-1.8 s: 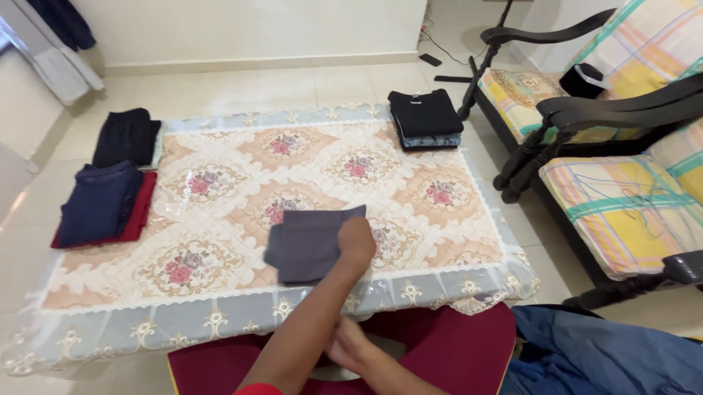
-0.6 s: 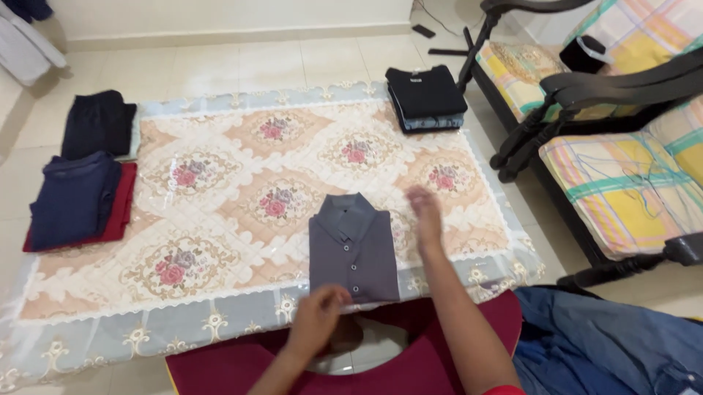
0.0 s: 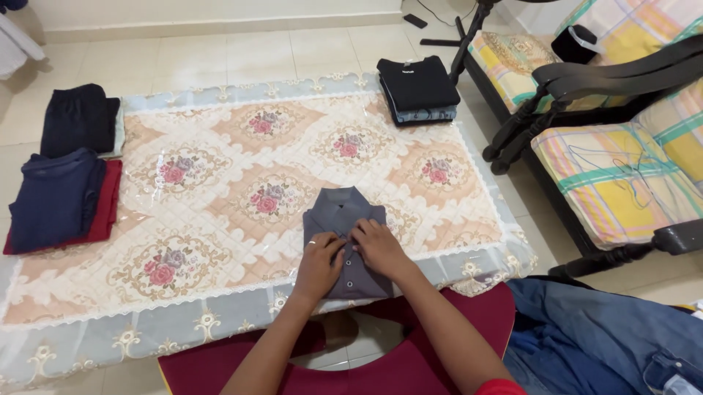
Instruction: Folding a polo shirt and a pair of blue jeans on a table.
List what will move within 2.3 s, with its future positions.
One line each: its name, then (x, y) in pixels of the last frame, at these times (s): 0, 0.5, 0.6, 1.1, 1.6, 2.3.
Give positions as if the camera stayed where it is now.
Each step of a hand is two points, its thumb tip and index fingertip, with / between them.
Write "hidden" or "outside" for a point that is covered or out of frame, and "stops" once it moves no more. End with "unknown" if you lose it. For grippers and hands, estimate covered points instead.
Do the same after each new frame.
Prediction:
gray polo shirt: (346, 244) (348, 238) (346, 243) (352, 248) (359, 246) (334, 253)
left hand: (342, 252)/(344, 242) (344, 254)/(343, 238) (357, 285)/(352, 254) (361, 290)/(358, 275) (340, 271)/(316, 246) (298, 248)/(293, 233)
right hand: (354, 248)/(352, 237) (357, 251)/(356, 231) (383, 243)/(380, 232) (380, 296)/(358, 289) (375, 280)/(356, 271) (388, 227)/(354, 235)

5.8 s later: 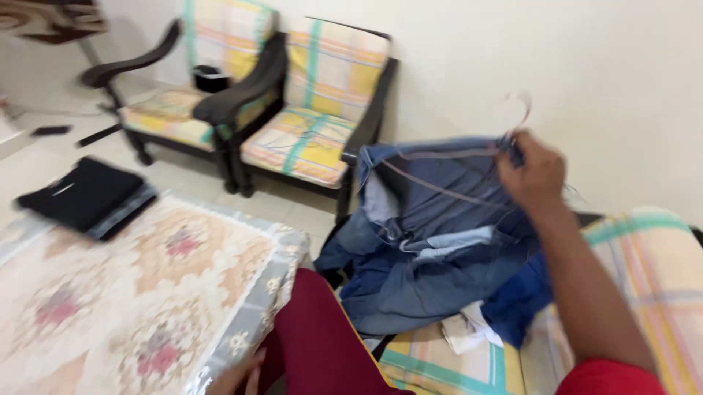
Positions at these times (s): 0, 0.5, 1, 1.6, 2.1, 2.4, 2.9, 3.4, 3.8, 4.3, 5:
blue jeans: (439, 236) (262, 276) outside outside outside outside outside outside outside stops
pink wire hanger: (467, 176) (311, 217) outside outside outside outside outside outside outside outside outside
right hand: (497, 146)/(511, 142) (328, 116)/(319, 98) outside (221, 349)/(199, 317) (218, 328)/(201, 331) (217, 338)/(191, 335) (196, 387)/(220, 373) (215, 352)/(233, 341) (228, 348)/(247, 333) (233, 360)/(260, 344) (207, 390)/(218, 391)

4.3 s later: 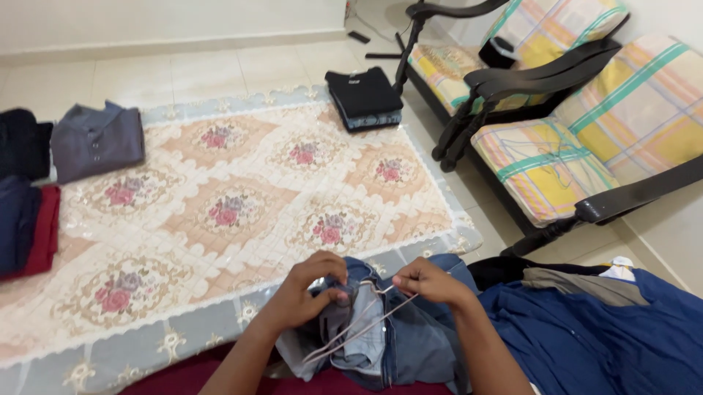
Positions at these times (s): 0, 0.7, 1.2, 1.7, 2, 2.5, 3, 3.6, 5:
blue jeans: (390, 329) (391, 326) (384, 326) (389, 322) (398, 314) (334, 291) (420, 109) (302, 204) (310, 203)
pink wire hanger: (360, 316) (356, 320) (383, 334) (474, 247) (519, 126) stops
left hand: (345, 301)/(341, 284) (347, 288)/(354, 268) (352, 289)/(339, 272) (307, 275)/(305, 262) (327, 296)/(314, 252) (201, 230)/(214, 224) outside (192, 235)/(192, 220) (145, 184)/(155, 198)
right hand: (394, 284)/(417, 293) (376, 290)/(378, 296) (377, 277)/(387, 284) (485, 223)/(479, 217) (513, 190)/(520, 185) (454, 336)/(443, 313) (621, 35)/(599, 23) (376, 238)/(376, 228) (490, 200)/(486, 189)

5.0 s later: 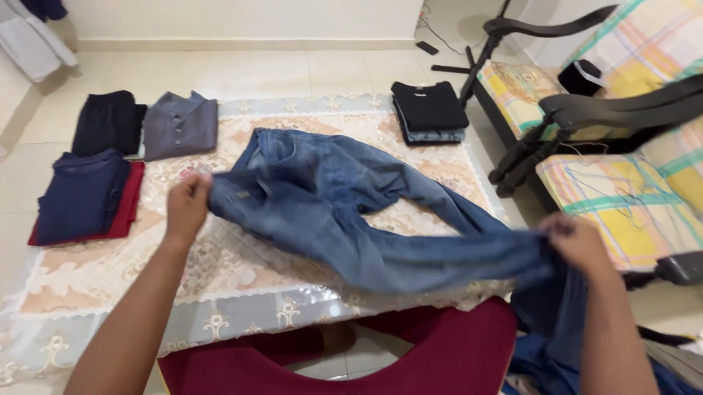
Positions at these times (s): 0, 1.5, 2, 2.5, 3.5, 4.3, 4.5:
blue jeans: (357, 214) (366, 199) (330, 209) (293, 218) (298, 253) (293, 232) (294, 232)
right hand: (552, 236)/(548, 223) (665, 198)/(668, 199) unknown

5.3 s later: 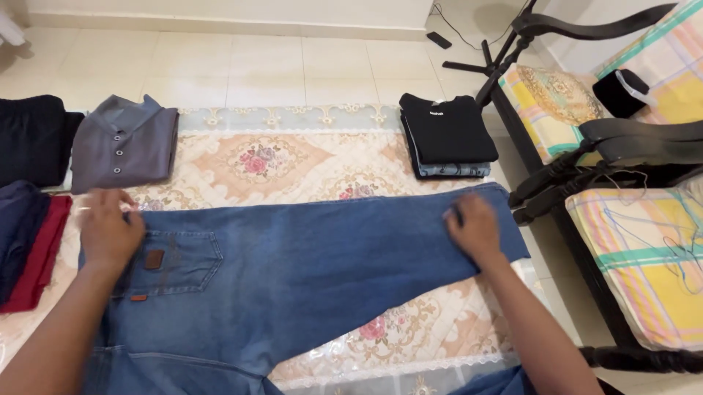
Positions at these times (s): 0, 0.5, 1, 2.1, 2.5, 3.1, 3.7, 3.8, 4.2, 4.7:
left hand: (130, 210)/(121, 208) (160, 246)/(166, 223) (156, 247)/(161, 224) (265, 331)/(259, 326) (225, 274)/(208, 241) stops
right hand: (461, 208)/(469, 201) (394, 236)/(408, 212) (339, 279)/(336, 251) (454, 256)/(449, 252) (436, 242)/(446, 218) stops

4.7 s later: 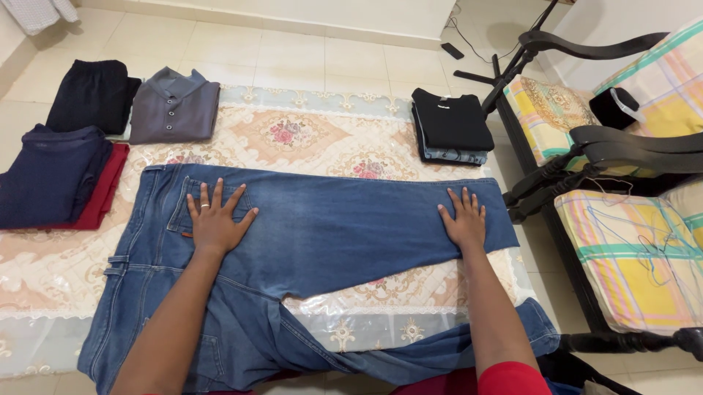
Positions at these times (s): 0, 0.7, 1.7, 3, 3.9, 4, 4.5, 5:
blue jeans: (286, 259) (286, 259) (298, 258) (272, 193) (263, 231) (263, 231) (270, 231) (291, 202)
left hand: (256, 211)/(242, 184) (253, 211)/(240, 184) (187, 182)/(178, 156) (118, 99)/(110, 91) (105, 314)/(103, 302) (110, 310)/(102, 301) (77, 233)/(74, 237) (116, 268)/(100, 252)
right hand: (439, 207)/(450, 188) (439, 207)/(449, 188) (503, 199)/(515, 198) (516, 135)/(532, 134) (542, 355)/(554, 339) (545, 349)/(549, 345) (610, 275)/(607, 269) (519, 288)/(520, 276)

